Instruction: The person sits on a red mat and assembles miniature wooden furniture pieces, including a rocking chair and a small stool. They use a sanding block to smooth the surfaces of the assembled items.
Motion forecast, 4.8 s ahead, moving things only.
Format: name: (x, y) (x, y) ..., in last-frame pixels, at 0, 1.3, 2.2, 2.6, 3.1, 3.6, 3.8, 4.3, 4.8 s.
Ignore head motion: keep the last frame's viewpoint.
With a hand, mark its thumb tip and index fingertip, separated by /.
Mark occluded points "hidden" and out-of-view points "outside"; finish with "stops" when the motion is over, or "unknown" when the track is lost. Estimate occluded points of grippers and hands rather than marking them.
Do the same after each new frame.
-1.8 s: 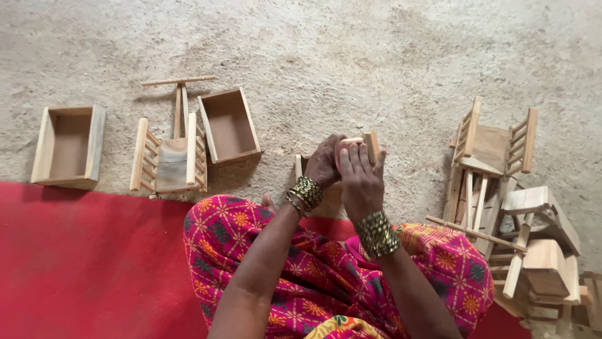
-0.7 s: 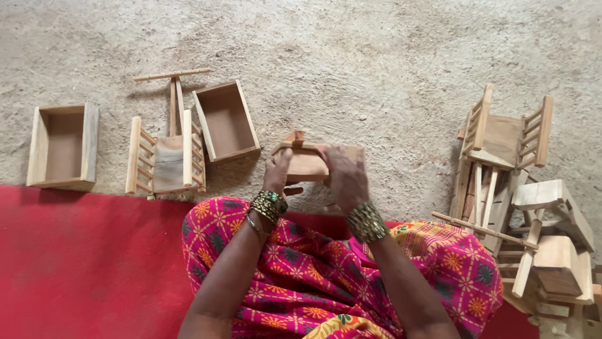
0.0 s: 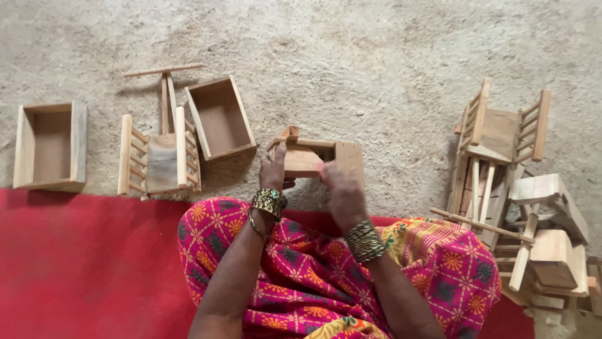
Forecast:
wooden toy tractor body: (315, 163) (318, 163) (312, 145) (319, 145) (353, 152) (353, 155) (350, 156) (348, 160) (230, 97)
small piece of sandpaper: (324, 169) (357, 193) (381, 159) (347, 159) (365, 169) (366, 145) (371, 151) (360, 171) (298, 170)
left hand: (283, 145)/(273, 154) (294, 143)/(276, 146) (312, 170)/(327, 130) (348, 196)/(354, 158) (339, 184)/(326, 144) (355, 189)/(331, 161) (352, 192)/(327, 164) (338, 189)/(328, 172) (237, 143)/(220, 124)
right hand: (336, 177)/(327, 164) (368, 204)/(358, 192) (390, 168)/(388, 147) (350, 160)/(343, 146) (369, 180)/(365, 155) (375, 163)/(371, 143) (375, 162)/(377, 142) (356, 180)/(359, 158) (262, 130)/(248, 101)

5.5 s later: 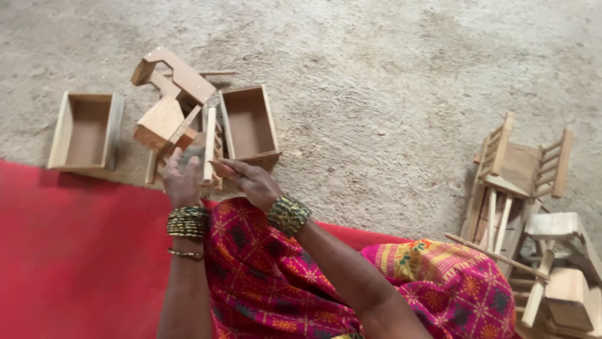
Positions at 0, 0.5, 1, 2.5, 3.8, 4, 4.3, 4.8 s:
small piece of sandpaper: (218, 168) (350, 187) hidden (348, 179) (357, 176) (319, 195) (353, 168) (310, 168)
wooden toy bullock cart with railings and yoke: (515, 174) (515, 174) (507, 173) (368, 142) (383, 162) stops
left hand: (194, 158)/(177, 148) (349, 186)/(345, 186) (439, 217)/(426, 214) (294, 182)/(301, 191) (318, 191)/(325, 199) (303, 183)/(317, 196) (302, 182)/(323, 192) (284, 180)/(305, 196)
right hand: (234, 176)/(221, 159) (347, 190)/(341, 186) (468, 201)/(472, 199) (354, 181)/(353, 172) (352, 174)/(358, 178) (319, 210)/(318, 202) (351, 172)/(350, 169) (314, 163)/(312, 156)

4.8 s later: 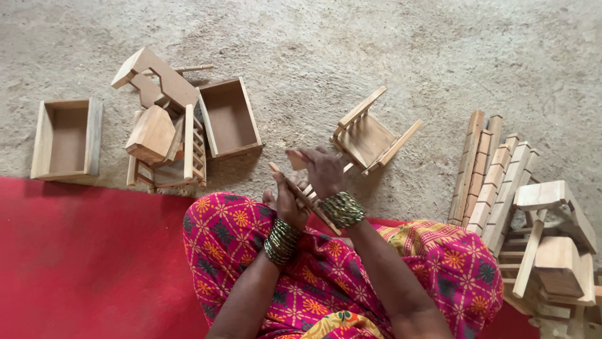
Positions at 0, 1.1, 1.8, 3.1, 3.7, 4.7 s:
small piece of sandpaper: (297, 158) (305, 203) (327, 168) (334, 159) (356, 174) hidden
wooden toy bullock cart with railings and yoke: (364, 144) (363, 142) (364, 144) (363, 143) (360, 147) (348, 156)
left hand: (275, 173)/(296, 187) (281, 166)/(294, 163) (282, 172)/(301, 165) (295, 173)/(303, 169) (296, 171)/(301, 166) (287, 143)/(284, 131)
right hand: (302, 153)/(299, 146) (307, 213)/(307, 208) (324, 171)/(322, 171) (341, 160)/(334, 156) (368, 177)/(358, 165) (338, 187)/(327, 174)

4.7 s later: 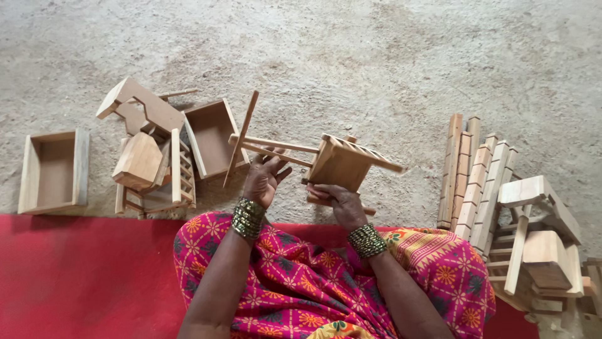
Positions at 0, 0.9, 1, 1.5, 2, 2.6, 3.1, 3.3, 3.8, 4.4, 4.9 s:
small piece of sandpaper: hidden (351, 176) (349, 177) (333, 166) (321, 169) (375, 164) (330, 129) (337, 144) (336, 181) (313, 161) (323, 174)
wooden toy bullock cart with railings and yoke: (337, 166) (317, 169) (315, 168) (312, 164) (308, 168) (312, 173) stops
left hand: (276, 158)/(272, 146) (257, 148)/(261, 145) (259, 148)/(263, 145) (298, 165)/(288, 151) (287, 159)/(289, 151) (295, 161)/(296, 152) stops
right hand: (329, 197)/(317, 185) (356, 182)/(352, 174) (355, 178)/(351, 171) (329, 164)/(336, 165) (319, 174)/(322, 172) (380, 161)/(382, 155) (330, 134)/(331, 128) (350, 158)/(339, 143) (342, 181)/(342, 179) (310, 163)/(309, 157) (329, 172)/(333, 174)

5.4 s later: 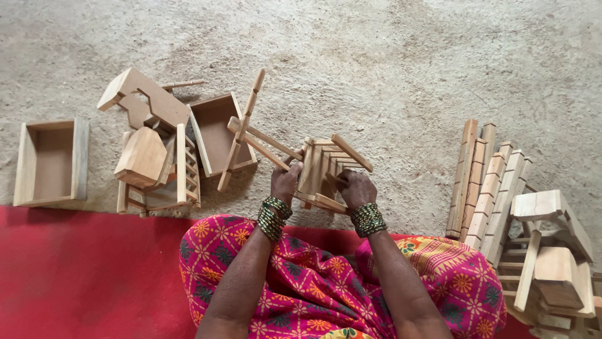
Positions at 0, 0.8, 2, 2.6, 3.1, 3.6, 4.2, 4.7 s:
small piece of sandpaper: (340, 180) (311, 148) (313, 186) (332, 167) (319, 177) (331, 180) (387, 157) (327, 137)
wooden toy bullock cart with railings and yoke: (318, 172) (319, 175) (317, 172) (310, 160) (310, 161) (309, 161) (323, 172) (320, 171)
left hand: (300, 164)/(303, 151) (301, 165)/(303, 153) (292, 153)/(303, 153) (283, 151)/(289, 148) (287, 158)/(285, 148) (286, 158)/(285, 150) (301, 163)/(304, 159) (302, 166)/(304, 162)
right hand: (337, 183)/(342, 177) (318, 163)/(316, 157) (318, 190)/(312, 187) (338, 176)/(336, 169) (325, 185)/(318, 178) (343, 187)/(336, 178) (390, 155)/(384, 156) (336, 147)/(331, 138)

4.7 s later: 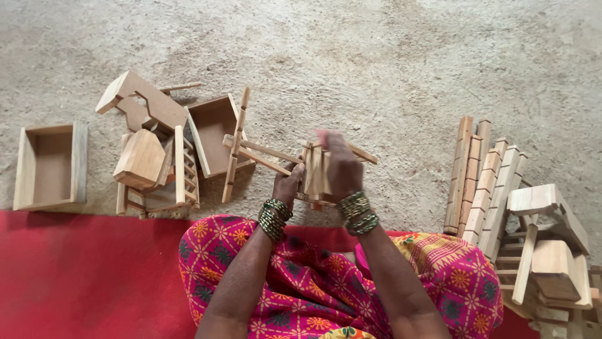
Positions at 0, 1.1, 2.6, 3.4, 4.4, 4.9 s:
small piece of sandpaper: (325, 137) (365, 173) (329, 169) (349, 164) (357, 137) hidden
wooden toy bullock cart with railings and yoke: (318, 171) (309, 161) (325, 166) (333, 166) (348, 160) (354, 160)
left hand: (301, 167)/(302, 162) (291, 157)/(293, 158) (317, 171)/(321, 168) (266, 160)/(258, 126) (350, 115)/(332, 86) (360, 103)/(333, 79)
right hand: (334, 146)/(329, 138) (373, 173)/(369, 165) (341, 167)/(342, 166) (360, 162)/(357, 161) (345, 143)/(348, 150) (361, 117)/(353, 120)

